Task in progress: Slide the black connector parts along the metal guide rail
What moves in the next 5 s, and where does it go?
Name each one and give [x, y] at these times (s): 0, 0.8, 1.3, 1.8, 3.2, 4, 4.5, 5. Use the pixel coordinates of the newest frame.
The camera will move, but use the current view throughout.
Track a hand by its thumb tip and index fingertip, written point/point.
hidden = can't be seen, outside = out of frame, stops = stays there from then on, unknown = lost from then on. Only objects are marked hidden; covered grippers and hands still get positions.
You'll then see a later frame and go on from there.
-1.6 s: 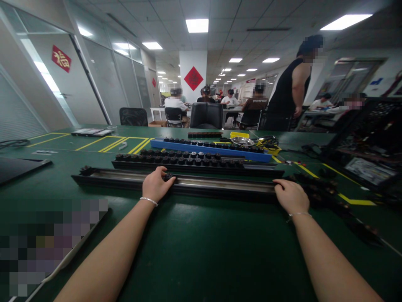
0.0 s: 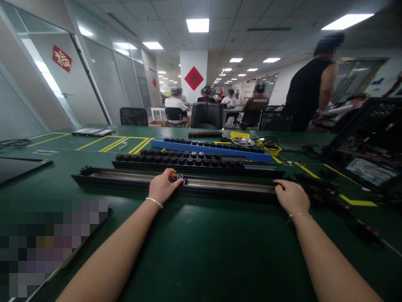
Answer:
small black connector: [179, 177] [184, 178] [187, 179] [188, 179] [196, 180] [201, 181] [204, 181] [208, 181]
left hand: [181, 180]/[175, 174] [184, 182]/[179, 175] [185, 183]/[182, 178] [185, 183]/[182, 184] [191, 189]/[192, 185] [195, 194]/[199, 184] [195, 196]/[201, 184] [194, 196]/[199, 181]
right hand: [280, 186]/[273, 182] [280, 186]/[273, 182] [280, 186]/[273, 183] [280, 186]/[274, 183] [226, 192]/[220, 185] [214, 198]/[205, 186] [217, 196]/[207, 186] [216, 196]/[211, 186]

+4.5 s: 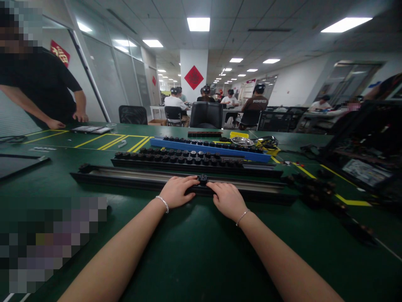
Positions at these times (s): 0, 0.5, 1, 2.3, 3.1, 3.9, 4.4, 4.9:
small black connector: [203, 180] [207, 180] [216, 181] [227, 181] [235, 182] [250, 183] [257, 182] [259, 185]
right hand: [216, 194]/[207, 185] [216, 195]/[210, 185] [217, 189]/[218, 188] [224, 184]/[228, 180] [233, 184]/[234, 177] [247, 185]/[248, 179] [253, 185]/[259, 179] [255, 186]/[260, 188]

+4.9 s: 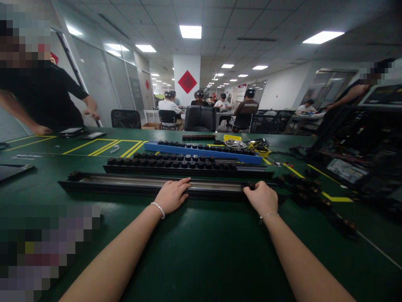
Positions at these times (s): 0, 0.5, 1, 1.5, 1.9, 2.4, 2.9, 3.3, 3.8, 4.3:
small black connector: [252, 186] [254, 187] [263, 187] [268, 187] [272, 187] [277, 188] [283, 188] [290, 191] [299, 193] [325, 208]
right hand: [248, 187]/[254, 189] [250, 188]/[256, 190] [258, 188]/[264, 189] [262, 187]/[269, 189] [265, 187]/[273, 189] [269, 188]/[276, 189] [275, 188]/[283, 189] [282, 189]/[289, 190] [290, 190]/[301, 192] [315, 204]/[322, 206]

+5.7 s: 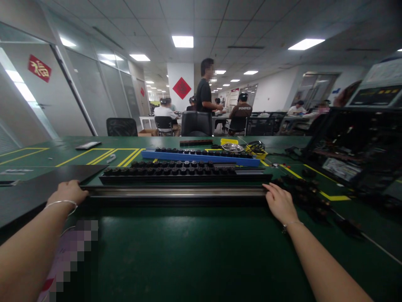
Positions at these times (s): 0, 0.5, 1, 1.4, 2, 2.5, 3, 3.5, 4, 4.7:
small black connector: hidden hidden hidden [100, 189] [108, 189] [113, 189] [119, 189] [127, 190] [132, 191] [135, 192]

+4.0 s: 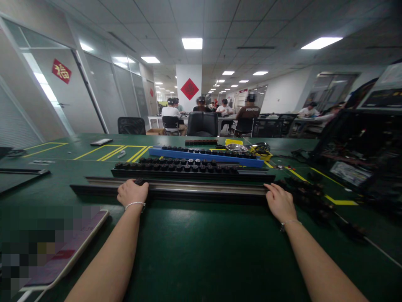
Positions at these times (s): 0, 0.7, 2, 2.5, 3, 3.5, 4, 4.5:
small black connector: [140, 182] [143, 183] [154, 183] [155, 183] [157, 182] [160, 183] [162, 183] [164, 183]
left hand: [146, 182]/[137, 181] [149, 183]/[139, 182] [158, 185]/[151, 183] [161, 184]/[153, 183] [162, 184]/[154, 183] [163, 184]/[157, 184] [166, 184]/[161, 185] [169, 184]/[164, 185]

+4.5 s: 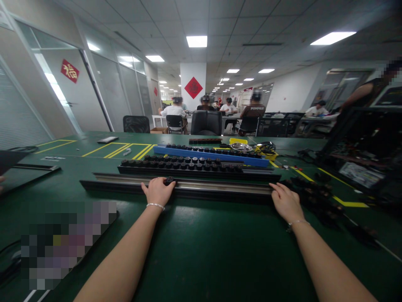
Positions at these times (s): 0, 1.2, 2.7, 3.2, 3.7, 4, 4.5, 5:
small black connector: [169, 180] [175, 181] [186, 182] [190, 182] [192, 183] [194, 183] [198, 182] [200, 183]
left hand: [174, 182]/[169, 182] [178, 183]/[173, 183] [185, 186]/[182, 184] [188, 188]/[185, 185] [190, 190]/[189, 185] [191, 191]/[191, 185] [194, 194]/[194, 185] [195, 196]/[196, 187]
right hand: [275, 191]/[269, 185] [275, 191]/[270, 185] [275, 191]/[270, 185] [275, 191]/[270, 185] [275, 191]/[270, 185] [275, 191]/[270, 185] [269, 191]/[265, 185] [215, 202]/[210, 189]

